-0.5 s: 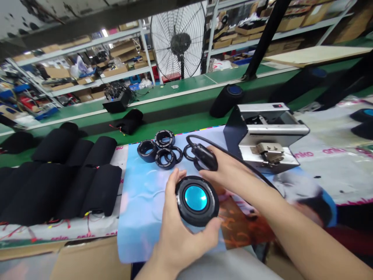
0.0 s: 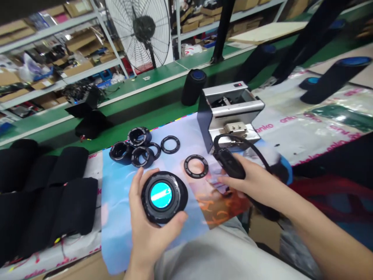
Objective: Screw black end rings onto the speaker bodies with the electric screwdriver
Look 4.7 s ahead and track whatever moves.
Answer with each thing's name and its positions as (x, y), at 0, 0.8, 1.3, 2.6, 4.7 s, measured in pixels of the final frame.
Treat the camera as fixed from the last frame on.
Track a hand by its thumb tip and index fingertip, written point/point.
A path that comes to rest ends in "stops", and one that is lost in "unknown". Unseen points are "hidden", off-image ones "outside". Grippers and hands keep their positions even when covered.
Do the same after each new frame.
black cylindrical speaker with blue end: (164, 198) (170, 199) (172, 201) (170, 198) hidden
black electric screwdriver: (230, 163) (202, 157) (190, 183) (197, 173) hidden
black end ring: (196, 166) (195, 162) (172, 198) (170, 197) hidden
left hand: (186, 208)/(143, 169) (199, 223)/(149, 171) (204, 225)/(140, 167) (197, 233)/(161, 170) unknown
right hand: (218, 174)/(219, 164) (201, 172)/(190, 157) (188, 205)/(168, 169) (190, 196)/(175, 166) unknown

